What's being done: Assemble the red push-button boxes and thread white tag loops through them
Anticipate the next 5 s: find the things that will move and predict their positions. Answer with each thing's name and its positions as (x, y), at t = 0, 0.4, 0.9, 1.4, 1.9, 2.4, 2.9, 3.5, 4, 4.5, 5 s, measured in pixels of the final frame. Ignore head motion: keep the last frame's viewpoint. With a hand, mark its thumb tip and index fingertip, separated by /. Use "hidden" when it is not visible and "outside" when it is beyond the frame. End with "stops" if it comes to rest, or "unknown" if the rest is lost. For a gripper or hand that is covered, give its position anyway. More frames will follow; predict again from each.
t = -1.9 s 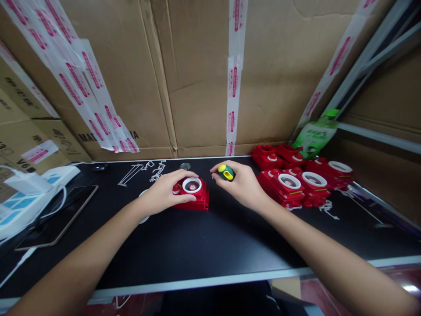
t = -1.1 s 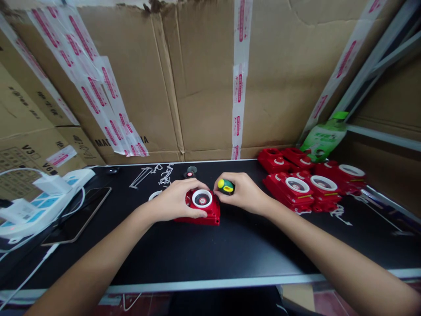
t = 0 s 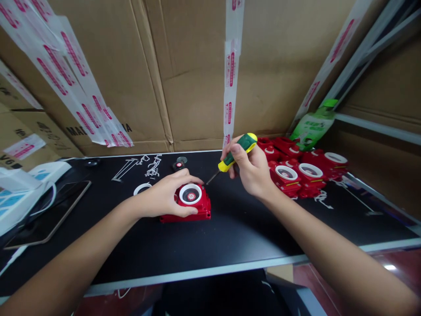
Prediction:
green and yellow screwdriver: (231, 158) (224, 163) (223, 161) (223, 161) (206, 161) (200, 161) (200, 163) (205, 162) (207, 160) (206, 160) (203, 159)
right hand: (230, 143)/(228, 153) (218, 151)/(220, 159) (216, 147)/(220, 157) (217, 148)/(220, 158) (197, 164)/(198, 150) (204, 155)/(185, 154) (188, 160)/(194, 151) (200, 156)/(187, 145) (200, 171)/(206, 152) (205, 168)/(197, 153) (192, 172)/(206, 148)

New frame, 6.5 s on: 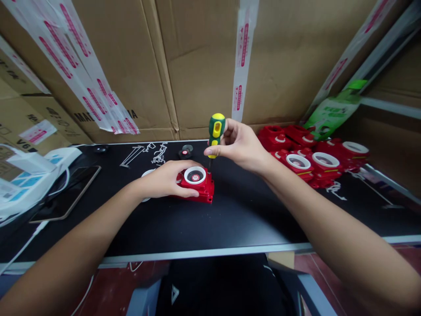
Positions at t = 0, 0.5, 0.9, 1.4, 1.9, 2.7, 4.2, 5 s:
right hand: (202, 157)/(216, 138) (212, 156)/(206, 146) (204, 155)/(211, 137) (203, 152)/(218, 135) (205, 152)/(213, 137) (205, 156)/(215, 135) (210, 148)/(206, 140) (209, 153)/(210, 146)

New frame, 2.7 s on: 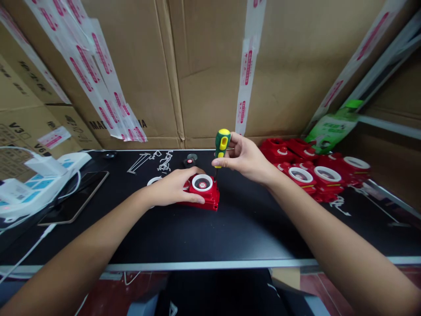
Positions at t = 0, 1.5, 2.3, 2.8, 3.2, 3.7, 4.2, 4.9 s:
green and yellow screwdriver: (220, 153) (219, 151) (220, 151) (225, 156) (222, 147) (221, 149) (215, 147) (263, 127)
left hand: (207, 202)/(207, 179) (202, 200)/(207, 178) (209, 204)/(211, 182) (203, 205)/(211, 183) (214, 196)/(211, 176) (212, 199)/(210, 179) (218, 196)/(207, 183) (197, 191)/(201, 167)
right hand: (211, 166)/(221, 147) (216, 159)/(212, 151) (215, 163)/(216, 157) (223, 170)/(214, 164) (212, 161)/(215, 155) (213, 159)/(212, 158) (207, 156)/(208, 156) (257, 117)/(255, 126)

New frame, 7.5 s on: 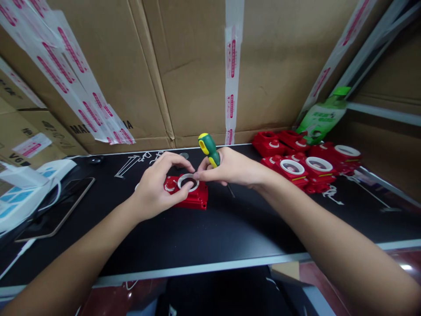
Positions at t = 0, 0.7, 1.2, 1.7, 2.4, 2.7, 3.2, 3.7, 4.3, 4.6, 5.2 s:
red push-button box with white ring: (187, 192) (189, 190) (188, 188) (185, 185) (185, 185) stops
green and yellow screwdriver: (214, 161) (215, 177) (213, 179) (210, 173) (223, 165) (219, 178) (215, 180) (211, 170) (210, 174) (210, 174) (210, 166)
small metal screw: (194, 176) hidden hidden hidden (214, 191) (214, 191) hidden hidden hidden hidden hidden
left hand: (189, 182)/(190, 167) (194, 199)/(197, 173) (194, 197)/(195, 170) (194, 192)/(193, 170) (192, 192)/(190, 168) (191, 191)/(188, 167) (190, 191)/(190, 170) stops
right hand: (194, 179)/(200, 182) (201, 195)/(221, 195) (200, 196)/(216, 191) (198, 189)/(206, 187) (209, 182)/(217, 180) (217, 196)/(220, 189) (212, 197)/(215, 190) (197, 178)/(199, 179) (194, 178)/(205, 179) (194, 178)/(207, 177) (194, 169)/(203, 170)

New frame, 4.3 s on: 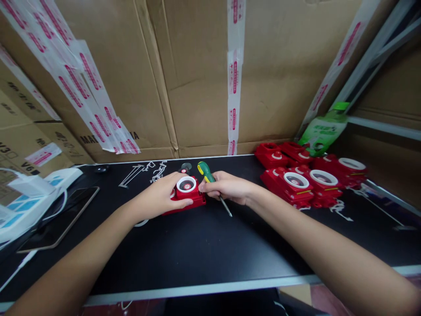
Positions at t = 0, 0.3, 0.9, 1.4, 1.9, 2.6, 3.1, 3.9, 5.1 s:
green and yellow screwdriver: (213, 186) (213, 186) (213, 178) (217, 158) (207, 165) (215, 161) (212, 162) (201, 174) (204, 168)
right hand: (197, 190)/(208, 191) (198, 190)/(210, 189) (198, 181)/(206, 182) (205, 159)/(206, 163) (198, 171)/(200, 174) (205, 162)/(204, 166) (202, 162)/(203, 167) (195, 174)/(197, 177) (196, 172)/(197, 171)

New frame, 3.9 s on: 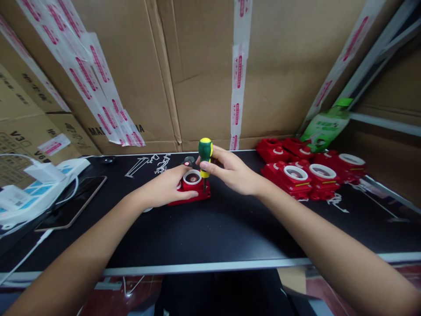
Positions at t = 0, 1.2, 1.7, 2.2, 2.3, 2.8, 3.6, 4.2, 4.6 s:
green and yellow screwdriver: (205, 162) (208, 157) (210, 160) (209, 157) (207, 158) (212, 159) (213, 159) (210, 161) (214, 159)
right hand: (201, 161)/(201, 165) (201, 159)/(201, 160) (199, 176)/(207, 161) (207, 165)/(200, 153) (207, 168)/(201, 157) (205, 168)/(202, 155) (207, 166)/(205, 146) (205, 176)/(209, 158) (204, 177)/(211, 158)

